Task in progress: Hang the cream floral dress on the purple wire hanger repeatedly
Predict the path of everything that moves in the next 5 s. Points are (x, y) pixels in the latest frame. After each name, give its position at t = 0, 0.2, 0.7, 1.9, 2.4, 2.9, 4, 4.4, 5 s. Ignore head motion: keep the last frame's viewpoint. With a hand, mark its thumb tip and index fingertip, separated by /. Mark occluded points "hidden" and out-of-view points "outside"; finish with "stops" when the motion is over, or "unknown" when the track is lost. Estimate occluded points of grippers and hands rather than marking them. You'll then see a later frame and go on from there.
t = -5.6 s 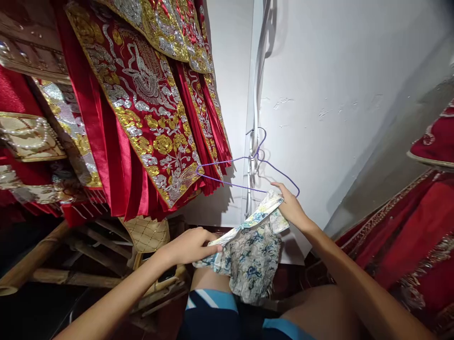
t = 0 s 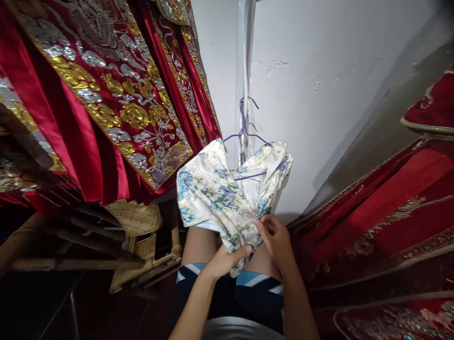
cream floral dress: (231, 206) (231, 206) (227, 195) (231, 192) (236, 195) (240, 186) (255, 244) (262, 252) (228, 202)
left hand: (249, 250)/(244, 231) (251, 241)/(248, 229) (236, 229)/(229, 221) (229, 217)/(233, 217) (238, 143)/(238, 149) unknown
right hand: (255, 221)/(260, 227) (260, 220)/(261, 231) (252, 224)/(254, 234) (247, 154)/(245, 159) (245, 162)/(250, 169) (235, 204)/(239, 211) unknown

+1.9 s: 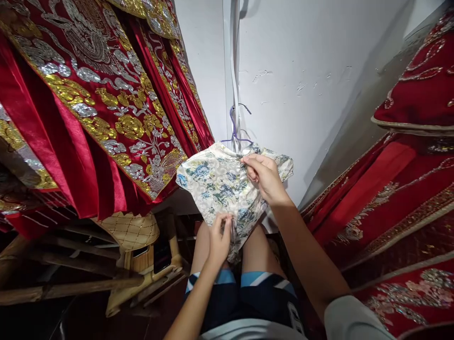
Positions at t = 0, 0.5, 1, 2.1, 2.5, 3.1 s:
cream floral dress: (231, 194) (236, 196) (239, 187) (259, 242) (265, 249) (228, 205)
left hand: (231, 218)/(234, 219) (234, 147)/(235, 153) unknown
right hand: (243, 157)/(242, 162) (241, 164)/(246, 171) (235, 206)/(240, 212) unknown

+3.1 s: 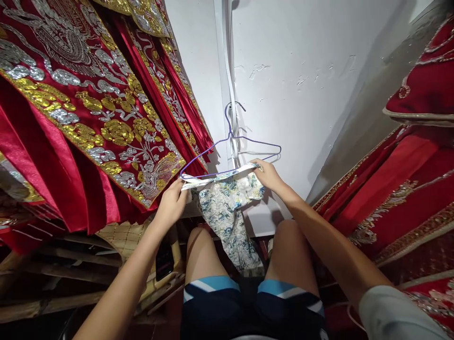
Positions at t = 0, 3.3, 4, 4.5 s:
cream floral dress: (228, 210) (241, 200) (225, 203) hidden
purple wire hanger: (231, 153) (250, 135) (232, 153) (232, 153)
left hand: (189, 188)/(191, 193) (182, 191)/(203, 185) (228, 224)/(222, 214) (212, 227)/(197, 221)
right hand: (256, 169)/(248, 165) (320, 150)/(316, 153) (250, 218)/(250, 223) unknown

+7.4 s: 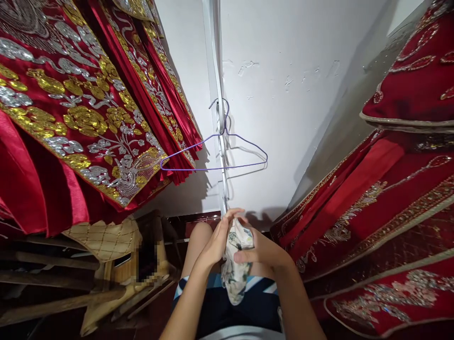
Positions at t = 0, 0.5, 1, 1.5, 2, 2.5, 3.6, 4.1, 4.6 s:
cream floral dress: (237, 257) (226, 215) (217, 202) (219, 214) (232, 198) (242, 195) hidden hidden (207, 207)
left hand: (230, 213)/(246, 213) (189, 211)/(185, 215) (176, 183)/(173, 191) (187, 157)/(192, 150) (183, 149)/(179, 146) (189, 155)/(192, 153) unknown
right hand: (233, 257)/(226, 242) (242, 169)/(237, 161) (251, 166)/(256, 169) (251, 170)/(254, 160) (272, 164)/(272, 161) (290, 159)/(277, 160) (328, 316)/(252, 301) (297, 275)/(254, 273) (236, 212)/(234, 221)

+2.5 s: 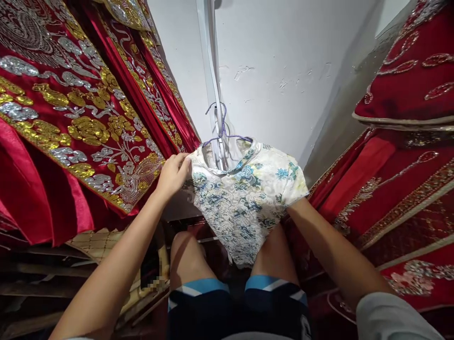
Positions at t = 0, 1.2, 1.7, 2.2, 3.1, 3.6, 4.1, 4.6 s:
cream floral dress: (243, 196) hidden hidden (210, 210) (217, 208) (220, 192) (213, 194) (217, 192)
purple wire hanger: (224, 144) hidden hidden (225, 154) stops
right hand: (288, 160)/(275, 161) (331, 309)/(258, 299) (300, 272)/(259, 273) (238, 214)/(237, 223) (238, 221)/(244, 234) (231, 218)/(234, 231) (226, 200)/(225, 208) (227, 154)/(225, 161)

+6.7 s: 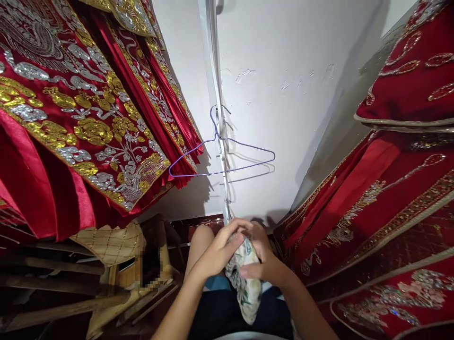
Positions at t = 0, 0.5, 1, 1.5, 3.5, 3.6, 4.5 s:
cream floral dress: (245, 274) (232, 240) (225, 212) (221, 211) (190, 260) (180, 262) (238, 201)
purple wire hanger: (221, 156) (221, 156) (221, 156) (221, 156) (158, 198) (158, 203) (242, 140)
left hand: (246, 235)/(256, 232) (198, 235)/(195, 234) (177, 201)/(177, 207) (185, 168)/(188, 163) unknown
right hand: (243, 271)/(247, 263) (261, 206)/(258, 202) (240, 172)/(243, 177) (244, 174)/(252, 179) (235, 310)/(201, 277) (227, 243)/(207, 218) (311, 150)/(305, 154)

